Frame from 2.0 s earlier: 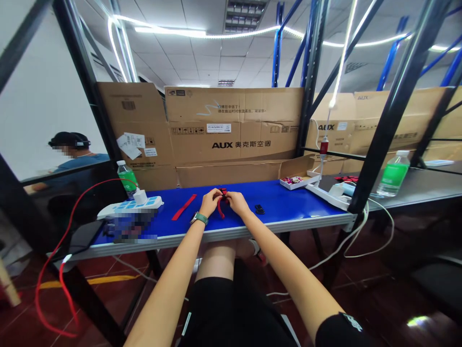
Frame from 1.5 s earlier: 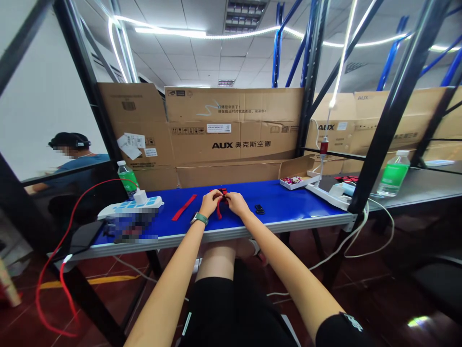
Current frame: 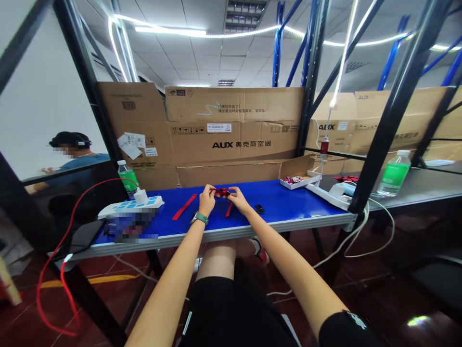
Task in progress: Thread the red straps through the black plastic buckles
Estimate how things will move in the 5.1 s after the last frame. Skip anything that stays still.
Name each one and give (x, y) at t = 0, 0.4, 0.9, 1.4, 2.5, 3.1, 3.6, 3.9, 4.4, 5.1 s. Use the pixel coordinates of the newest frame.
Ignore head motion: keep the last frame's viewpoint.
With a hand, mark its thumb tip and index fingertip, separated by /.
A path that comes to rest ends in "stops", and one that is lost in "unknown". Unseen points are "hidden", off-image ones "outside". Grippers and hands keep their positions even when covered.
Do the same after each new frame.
red strap: (224, 196) (218, 194) (222, 194) (224, 193) (222, 205) (219, 200) (221, 197) stops
black plastic buckle: (221, 194) (222, 194) (221, 197) (222, 195) (200, 203) (195, 213) (195, 213) hidden hidden hidden
black plastic buckle: (258, 206) (258, 206) (258, 206) (258, 206) hidden (237, 201) (231, 193) (226, 197) stops
left hand: (214, 191)/(215, 190) (211, 190)/(212, 190) (226, 197)/(224, 196) (224, 196)/(222, 196) (229, 208)/(230, 206) (222, 202)/(225, 198) (223, 198)/(224, 197) stops
right hand: (228, 197)/(228, 190) (230, 194)/(226, 194) (229, 197)/(225, 199) (233, 196)/(228, 197) (243, 200)/(241, 197) (238, 200)/(238, 198) (231, 192)/(230, 191) (224, 199)/(224, 200) stops

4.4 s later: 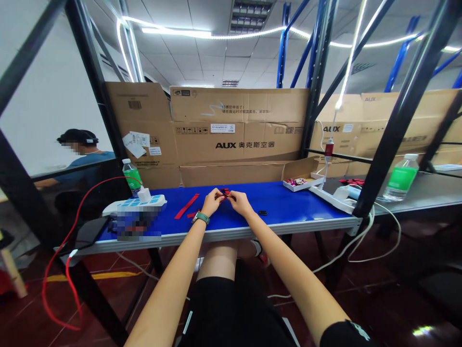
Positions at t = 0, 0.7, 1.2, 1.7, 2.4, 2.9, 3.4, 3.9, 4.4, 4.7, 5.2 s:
red strap: (225, 195) (225, 195) (224, 200) (233, 202) (226, 197) (226, 196) (224, 196) (226, 199) (226, 199) (226, 196) (225, 193)
right hand: (229, 198)/(227, 201) (227, 199)/(229, 200) (232, 198)/(232, 199) (244, 195)/(245, 192) (229, 197)/(226, 198) (229, 198)/(227, 200) (229, 197)/(228, 200) (229, 197)/(228, 198) (230, 192)/(233, 192) (230, 192)/(231, 190) (230, 193)/(229, 187)

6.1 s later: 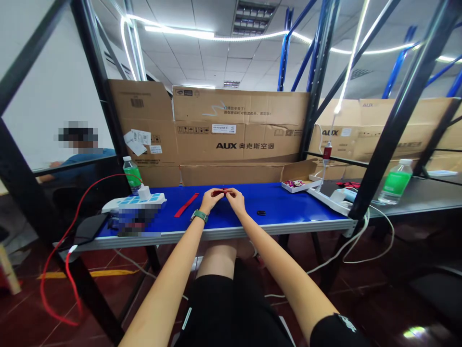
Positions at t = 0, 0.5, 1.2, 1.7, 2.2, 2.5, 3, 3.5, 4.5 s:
red strap: (187, 204) (187, 204) (187, 204) (187, 204) (187, 204) (187, 204) (184, 207) (189, 218) (226, 207)
left hand: (224, 194)/(223, 191) (225, 195)/(224, 194) (224, 194)/(226, 194) (223, 196)/(225, 197) (226, 196)/(224, 194) (214, 193)/(214, 193) (205, 199)/(205, 196) (207, 202)/(201, 199) (222, 204)/(228, 206)
right hand: (228, 194)/(224, 192) (227, 193)/(225, 194) (227, 193)/(229, 191) (225, 194)/(226, 194) (232, 188)/(233, 191) (222, 197)/(223, 195) (217, 202)/(218, 204) (234, 205)/(239, 198) (238, 204)/(240, 198)

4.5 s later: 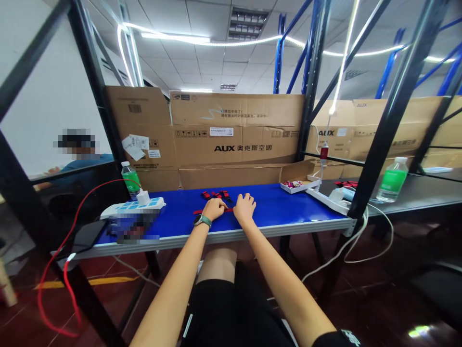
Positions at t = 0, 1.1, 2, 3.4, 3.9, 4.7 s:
red strap: (225, 210) (224, 208) (242, 206) (226, 202) (226, 202) (223, 207)
black plastic buckle: hidden (229, 196) (216, 200) (221, 197) stops
left hand: (221, 207)/(228, 208) (212, 201)/(219, 196) (212, 198)/(213, 193) (219, 199)/(222, 196) (221, 201)/(225, 198) (219, 198)/(223, 195)
right hand: (238, 206)/(239, 200) (232, 196)/(230, 194) (223, 205)/(219, 202) (223, 196)/(222, 197) (232, 195)/(233, 190) (226, 200)/(222, 200)

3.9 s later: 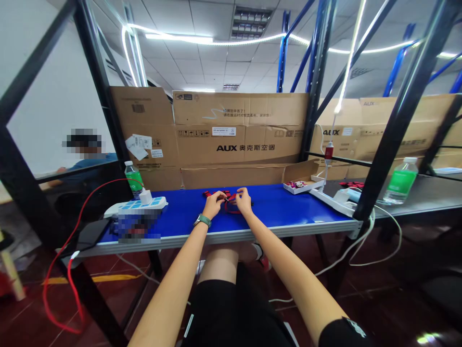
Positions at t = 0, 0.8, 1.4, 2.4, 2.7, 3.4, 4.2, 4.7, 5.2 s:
red strap: (228, 202) (225, 207) (227, 207) (227, 210) (219, 206) (205, 210) (223, 199) (223, 203) (233, 203)
black plastic buckle: (224, 200) (223, 197) (224, 196) (201, 204) (194, 206) (197, 214) (197, 214) (197, 214) hidden
black plastic buckle: (251, 204) (251, 204) (251, 204) hidden hidden (233, 196) (227, 198) (227, 202) (225, 205)
left hand: (223, 201)/(227, 198) (221, 198)/(225, 195) (222, 196)/(226, 195) (223, 206)/(225, 205) (213, 205)/(216, 203) (227, 207)/(227, 205) (224, 202)/(227, 198) (228, 207)/(227, 202) (225, 206)/(227, 203)
right hand: (235, 195)/(235, 190) (228, 200)/(224, 200) (229, 194)/(227, 193) (239, 200)/(239, 198) (242, 204)/(239, 199) (234, 194)/(233, 193) (231, 201)/(227, 200) (231, 201)/(231, 201) (244, 193)/(244, 190)

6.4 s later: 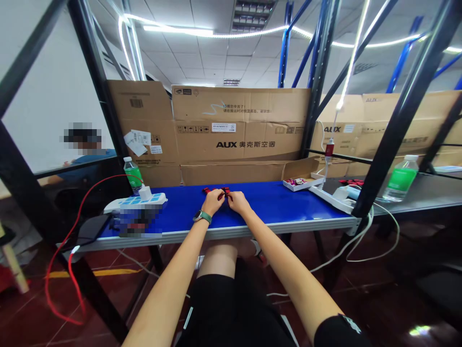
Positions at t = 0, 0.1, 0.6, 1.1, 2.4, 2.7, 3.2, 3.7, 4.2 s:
right hand: (229, 197)/(226, 199) (229, 198)/(227, 200) (229, 192)/(226, 192) (226, 196)/(227, 195) (228, 191)/(231, 188) (229, 191)/(230, 187) (227, 191)/(226, 185) (226, 192)/(225, 191) (227, 192)/(226, 192)

